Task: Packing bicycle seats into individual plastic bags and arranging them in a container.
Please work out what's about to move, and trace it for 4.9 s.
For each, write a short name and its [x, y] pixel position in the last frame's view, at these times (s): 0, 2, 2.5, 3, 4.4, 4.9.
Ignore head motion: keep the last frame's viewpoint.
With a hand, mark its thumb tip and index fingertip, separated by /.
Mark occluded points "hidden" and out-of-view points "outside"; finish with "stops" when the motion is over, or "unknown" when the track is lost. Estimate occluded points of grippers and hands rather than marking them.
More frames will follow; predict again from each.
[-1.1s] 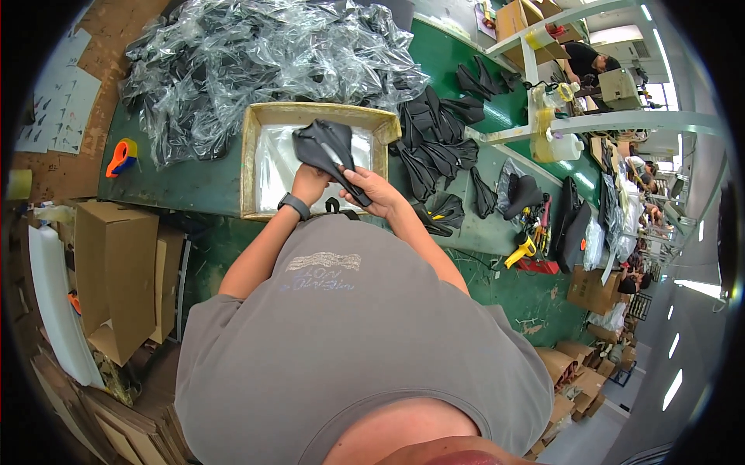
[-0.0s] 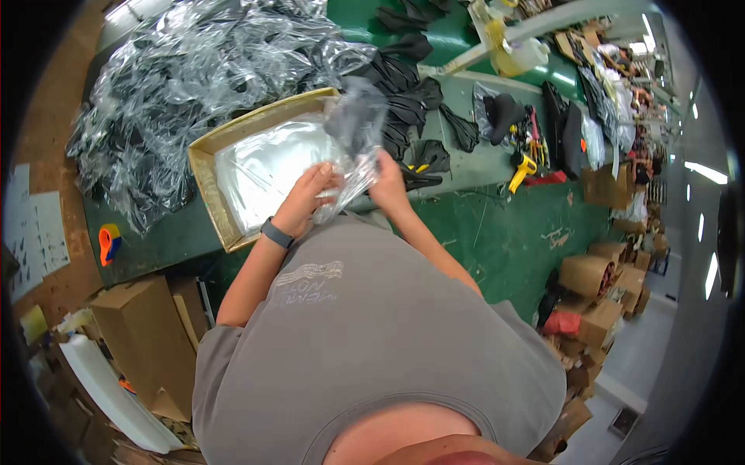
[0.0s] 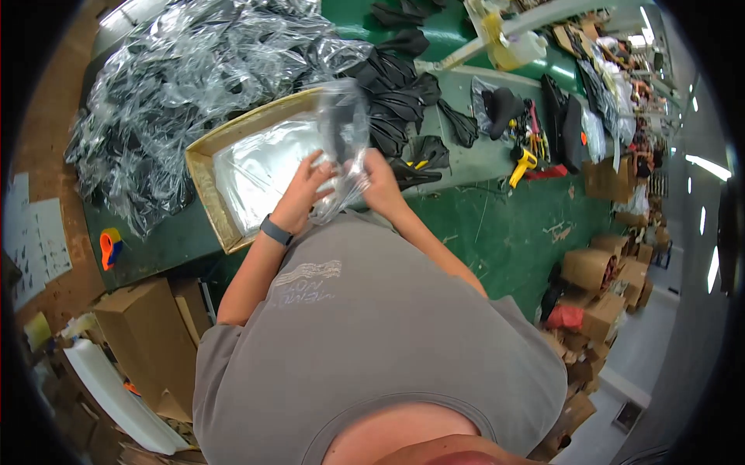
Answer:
black bicycle seat: hidden [311, 124] [341, 147] [315, 88] hidden hidden
black bicycle seat: hidden hidden hidden hidden [411, 150] [285, 149]
clear plastic bag: hidden [265, 171] [317, 126] [311, 85] hidden hidden
clear plastic bag: hidden hidden hidden hidden [281, 162] [261, 180]
left hand: [330, 164]/[337, 167] [261, 187]/[270, 181] [321, 147]/[324, 143] [313, 109]/[317, 111] [293, 152]/[297, 154] [283, 181]/[292, 177]
right hand: [356, 167]/[353, 159] [327, 148]/[318, 147] [359, 180]/[358, 151] [345, 134]/[339, 125] [408, 169]/[406, 164] [305, 155]/[297, 159]

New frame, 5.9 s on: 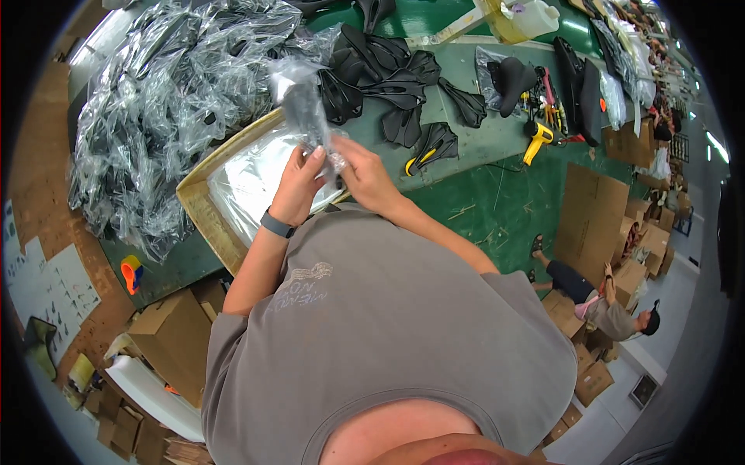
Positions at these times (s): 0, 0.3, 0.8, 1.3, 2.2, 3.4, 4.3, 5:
black bicycle seat: [305, 113] [194, 77] hidden hidden hidden hidden hidden hidden
black bicycle seat: [400, 126] [400, 126] [403, 121] [462, 191] [259, 192] [316, 99] hidden hidden
black bicycle seat: [434, 144] [434, 144] [434, 144] [434, 144] [434, 144] [434, 144] [444, 140] [365, 135]
clear plastic bag: [304, 113] [200, 74] hidden hidden hidden hidden hidden hidden
clear plastic bag: hidden hidden [273, 171] [279, 172] [255, 214] [321, 107] hidden hidden
left hand: [311, 145]/[321, 144] [170, 98]/[176, 90] [310, 140]/[304, 144] [302, 161]/[303, 162] [283, 213]/[289, 208] [318, 133]/[322, 131] [313, 162]/[303, 165] [280, 188]/[267, 176]
right hand: [338, 159]/[332, 142] [365, 140]/[365, 124] [406, 143]/[408, 119] [477, 154]/[460, 151] [295, 201]/[286, 203] [359, 156]/[352, 146] [433, 143]/[443, 150] [370, 166]/[370, 153]

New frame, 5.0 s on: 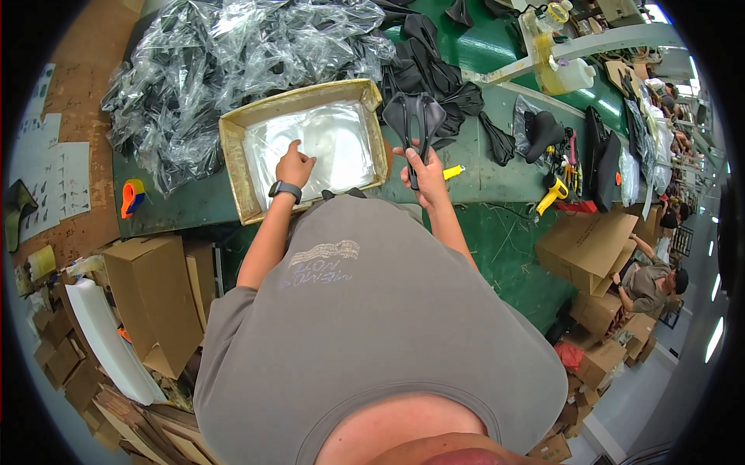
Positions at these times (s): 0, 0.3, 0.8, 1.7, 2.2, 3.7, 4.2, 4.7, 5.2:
black bicycle seat: [413, 124] [403, 132] [427, 156] [363, 132] [382, 158] hidden hidden hidden hidden
black bicycle seat: [439, 115] [439, 115] [439, 115] [439, 115] [439, 115] [458, 134] [417, 144] [352, 126] [381, 163]
clear plastic bag: hidden [307, 147] [312, 149] [327, 155] [373, 131] hidden hidden hidden hidden
clear plastic bag: hidden hidden hidden hidden hidden [309, 148] [312, 146] [310, 150] [363, 132]
left hand: [315, 156]/[305, 142] [344, 153]/[336, 137] [332, 148]/[328, 149] [340, 160]/[341, 161] [362, 129]/[368, 129] [352, 150]/[342, 149] [332, 140]/[333, 140] [283, 160]/[292, 154] [365, 142]/[368, 144]
right hand: [411, 150]/[412, 142] [402, 155]/[403, 148] [420, 175]/[422, 169] [377, 154]/[369, 153] [399, 180]/[402, 153] [459, 143]/[454, 142] [419, 163]/[415, 160] [364, 138]/[353, 142] [389, 195]/[400, 160]

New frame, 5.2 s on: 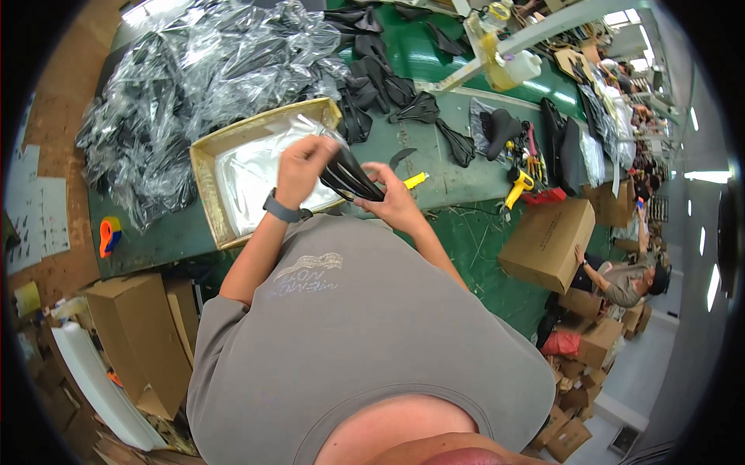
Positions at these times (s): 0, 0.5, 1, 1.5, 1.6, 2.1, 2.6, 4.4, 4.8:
black bicycle seat: [348, 172] [366, 114] hidden hidden hidden hidden hidden hidden hidden
black bicycle seat: [354, 121] [354, 121] [354, 121] [359, 117] [378, 118] [422, 182] [381, 181] [274, 49] hidden
clear plastic bag: [329, 143] [364, 128] hidden hidden hidden hidden hidden hidden hidden
clear plastic bag: hidden hidden hidden [279, 162] [277, 170] [280, 170] [286, 165] [276, 61] hidden
left hand: [332, 150]/[335, 153] [342, 155]/[349, 163] [173, 95]/[176, 90] [324, 159]/[317, 161] [324, 169]/[314, 167] [305, 165]/[309, 166] [297, 170]/[294, 168] [261, 75]/[266, 74] [193, 84]/[194, 84]
right hand: [359, 201]/[366, 168] [366, 166]/[361, 154] [361, 143]/[369, 132] [369, 131]/[374, 126] [390, 126]/[394, 125] [438, 158]/[424, 161] [393, 206]/[386, 190] [396, 179]/[388, 173] [410, 145]/[408, 146]

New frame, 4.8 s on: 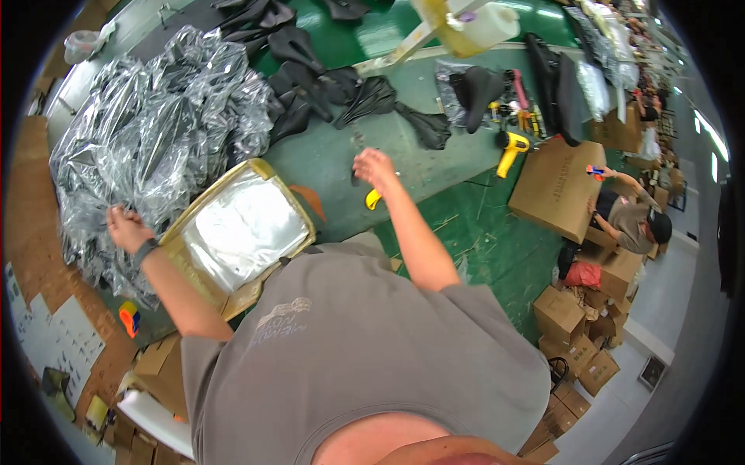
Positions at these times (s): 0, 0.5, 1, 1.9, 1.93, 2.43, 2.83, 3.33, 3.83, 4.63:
black bicycle seat: [369, 99] [371, 96] [359, 206] [245, 230] [247, 235] [291, 224] [179, 212] hidden hidden hidden
black bicycle seat: [427, 127] [427, 127] [427, 127] [427, 127] [427, 127] [427, 127] [427, 127] [427, 127] [423, 124] [370, 156]
clear plastic bag: hidden [236, 227] [235, 230] [211, 302] [210, 305] [271, 290] [181, 267] hidden hidden hidden
left hand: [116, 206]/[117, 202] [278, 211]/[271, 214] [259, 215]/[261, 214] [186, 293]/[193, 291] [188, 293]/[196, 292] [289, 324]/[297, 323] [199, 229]/[204, 215] [204, 199]/[207, 203] [308, 197]/[308, 194] [317, 146]/[300, 133]
right hand: [361, 153]/[360, 152] [350, 105]/[357, 109] [362, 220]/[363, 223] [271, 257]/[263, 250] [278, 264]/[269, 254] [301, 259]/[304, 230] [271, 297]/[258, 284] [362, 267]/[365, 246] [425, 149]/[443, 133] [319, 93]/[327, 65]

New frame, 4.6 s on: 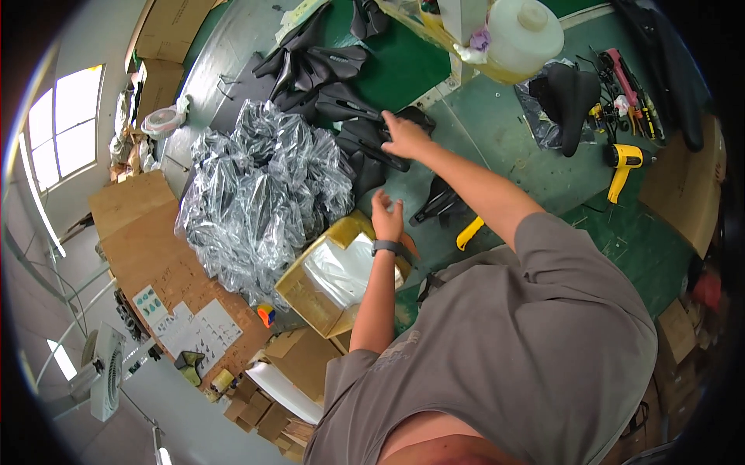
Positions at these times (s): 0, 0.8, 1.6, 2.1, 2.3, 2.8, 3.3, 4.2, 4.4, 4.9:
black bicycle seat: [411, 122] [433, 183] hidden hidden hidden hidden hidden hidden hidden hidden
black bicycle seat: [372, 142] [383, 175] [393, 181] [393, 181] [393, 181] hidden hidden hidden hidden hidden
black bicycle seat: hidden hidden [428, 135] [482, 149] [483, 143] stops
black bicycle seat: [345, 105] [345, 105] [339, 116] [337, 122] [342, 120] [418, 146] [448, 150] hidden hidden hidden
black bicycle seat: [341, 62] [341, 62] [341, 62] [341, 62] [341, 62] [341, 62] [341, 62] [314, 72] [387, 125] [395, 146]
left hand: [398, 201]/[380, 190] [400, 187]/[389, 177] [335, 115]/[305, 76] [343, 124]/[311, 86] [346, 125]/[320, 84] [436, 181]/[448, 154] [365, 92]/[341, 81] [322, 90]/[304, 63] [384, 144]/[382, 104] [376, 113]/[379, 90]
right hand: [386, 148]/[385, 115] [395, 154]/[393, 146] [449, 144]/[450, 121] [498, 161]/[510, 134] [491, 166]/[508, 134] [472, 153]/[487, 125] [455, 138]/[460, 110] [454, 138]/[461, 109] [452, 139]/[457, 111] [458, 136]/[461, 110]

